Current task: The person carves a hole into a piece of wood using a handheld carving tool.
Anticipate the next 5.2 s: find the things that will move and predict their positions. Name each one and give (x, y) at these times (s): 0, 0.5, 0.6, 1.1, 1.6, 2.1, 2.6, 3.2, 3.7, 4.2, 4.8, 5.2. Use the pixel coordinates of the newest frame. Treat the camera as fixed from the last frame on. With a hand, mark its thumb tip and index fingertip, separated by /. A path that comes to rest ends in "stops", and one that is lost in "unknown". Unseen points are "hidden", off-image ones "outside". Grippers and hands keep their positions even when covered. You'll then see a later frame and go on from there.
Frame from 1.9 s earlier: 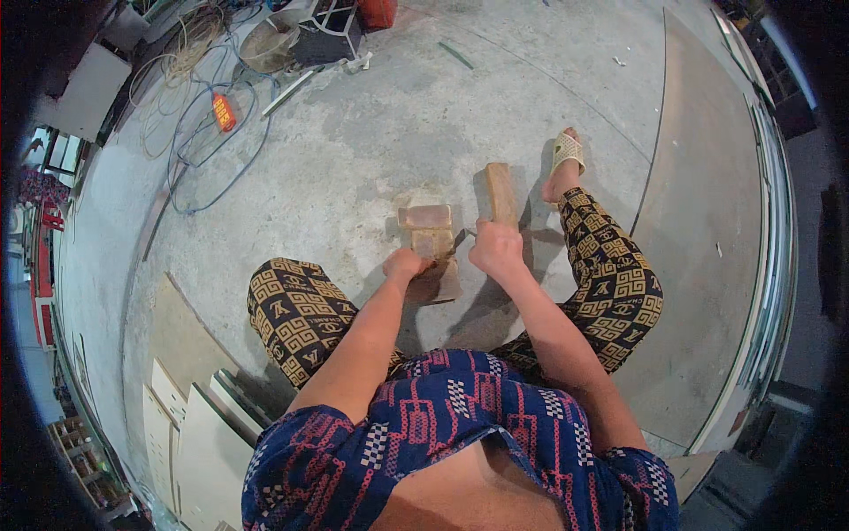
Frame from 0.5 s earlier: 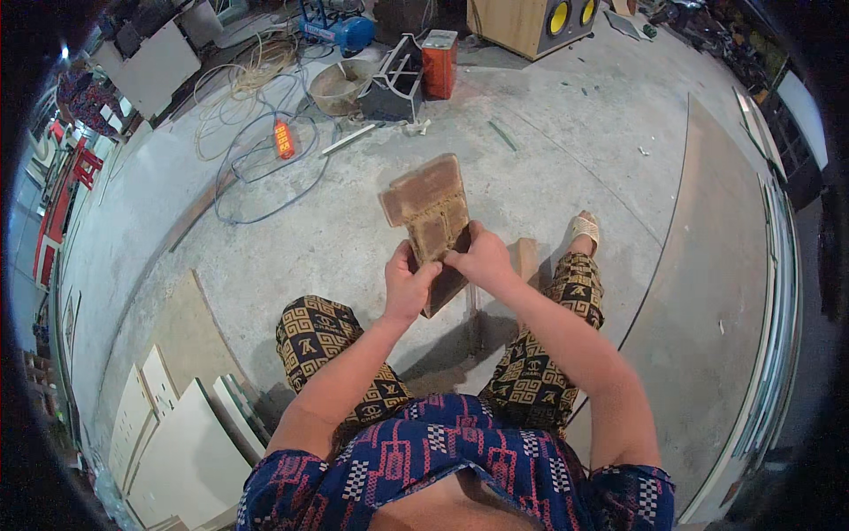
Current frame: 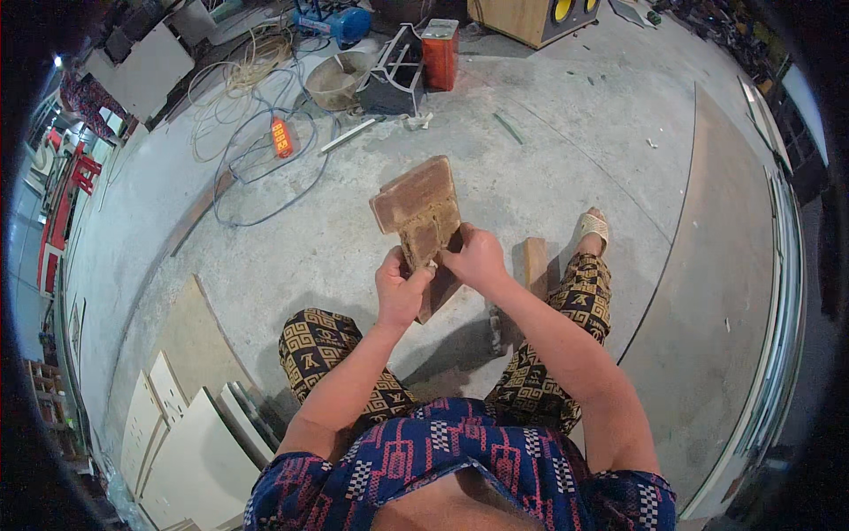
flat carved wooden piece: (424, 234) (408, 231) (411, 231) (413, 234) (412, 232) (420, 233) (390, 224) (420, 228) (398, 234) (382, 229) (397, 219) (412, 215)
left hand: (428, 268)/(425, 252) (403, 261)/(405, 238) (408, 259)/(408, 236) (420, 262)/(421, 240) (419, 254)/(417, 234) (423, 256)/(418, 232) (394, 239)/(386, 216) (425, 246)/(421, 227) (406, 244)/(395, 230) (389, 243)/(379, 225) (410, 246)/(409, 229) (419, 253)/(418, 219)
right hand: (441, 253)/(459, 240) (450, 247)/(459, 238) (454, 245)/(463, 235) (457, 235)/(463, 223) (451, 263)/(440, 244) (449, 263)/(442, 254) (465, 236)/(468, 231) (449, 265)/(446, 259) (456, 221)/(458, 214) (428, 229)/(439, 224) (436, 235)/(451, 229) (452, 227)/(466, 222)

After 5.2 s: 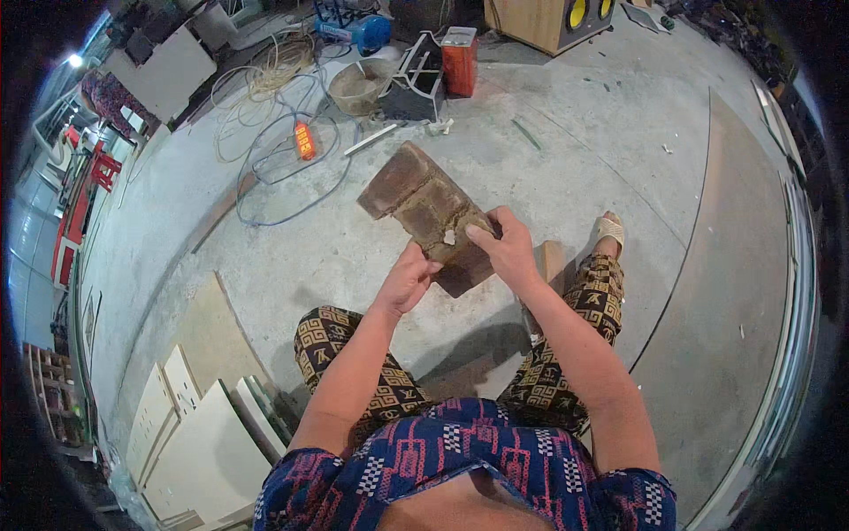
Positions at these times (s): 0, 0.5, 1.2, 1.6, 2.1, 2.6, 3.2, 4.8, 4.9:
left hand: (439, 256)/(439, 223) (448, 254)/(449, 231) (440, 251)/(427, 238) (445, 249)/(438, 229) (444, 247)/(426, 233) (434, 242)/(435, 211) (431, 229)/(442, 227) (428, 252)/(457, 245) (435, 244)/(464, 238)
right hand: (471, 231)/(485, 227) (474, 235)/(492, 232) (464, 245)/(485, 240) (470, 237)/(489, 235) (461, 249)/(483, 242) (479, 222)/(483, 225) (455, 252)/(456, 234) (475, 229)/(470, 229) (479, 222)/(475, 227)

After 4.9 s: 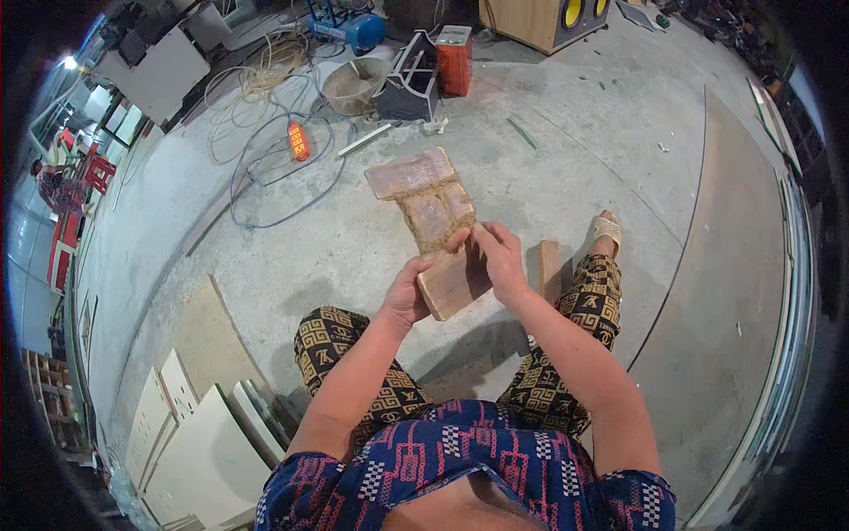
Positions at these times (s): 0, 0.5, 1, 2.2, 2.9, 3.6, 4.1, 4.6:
flat carved wooden piece: (432, 228) (437, 232) (452, 236) (441, 241) (422, 230) (433, 233) (443, 239) (446, 239)
left hand: (427, 254)/(457, 246) (443, 254)/(448, 245) (454, 270)/(451, 265) (444, 267)/(450, 261) (428, 257)/(432, 242) (441, 258)/(450, 247) (450, 272)/(453, 262) (456, 263)/(458, 251)
right hand: (471, 230)/(468, 234) (462, 239)/(472, 230) (467, 254)/(480, 238) (461, 254)/(483, 247) (458, 248)/(468, 233) (465, 242)/(475, 248) (456, 256)/(476, 250) (474, 246)/(483, 246)

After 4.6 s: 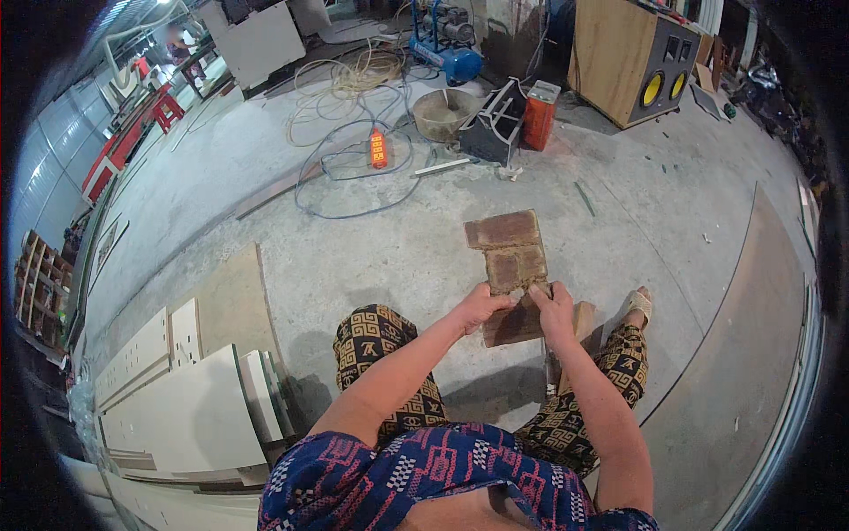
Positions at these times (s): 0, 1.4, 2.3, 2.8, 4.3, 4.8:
flat carved wooden piece: (512, 276) (508, 280) (515, 284) (513, 280) (502, 279) (485, 279)
left hand: (515, 299)/(518, 290) (513, 299)/(501, 270) (514, 302)/(499, 276) (508, 300)/(512, 276) (502, 276)/(506, 268) (481, 271)/(485, 264)
right hand: (535, 288)/(542, 290) (517, 296)/(534, 292) (517, 305)/(529, 291) (526, 285)/(531, 281) (521, 298)/(539, 273) (550, 359)/(568, 349)

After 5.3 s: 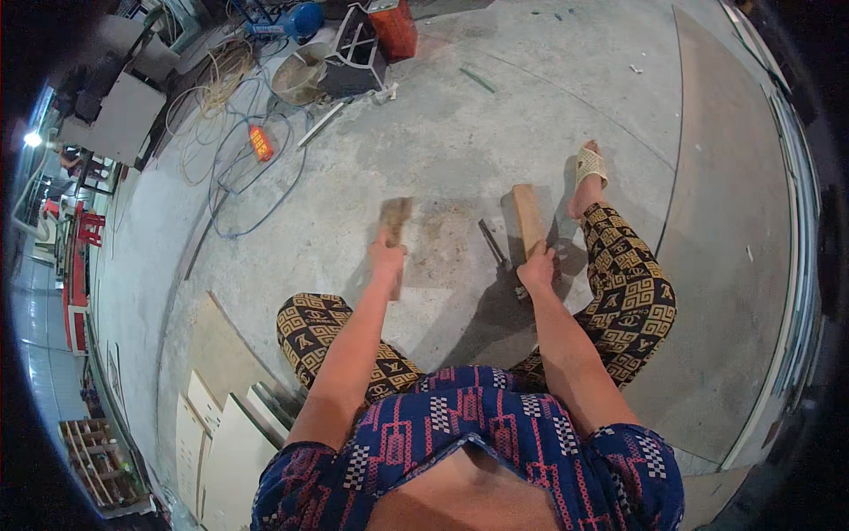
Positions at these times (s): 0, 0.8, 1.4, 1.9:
flat carved wooden piece: (394, 243) (423, 256) (441, 251) (440, 248)
metal carving chisel: (500, 258) (500, 258) (493, 254) (474, 245)
left hand: (389, 247)/(374, 227) (425, 295)/(405, 279) (447, 278)/(432, 264) (458, 297)/(453, 268)
right hand: (525, 268)/(543, 240) (525, 261)/(545, 240) (501, 281)/(508, 269) (487, 283)/(492, 272)

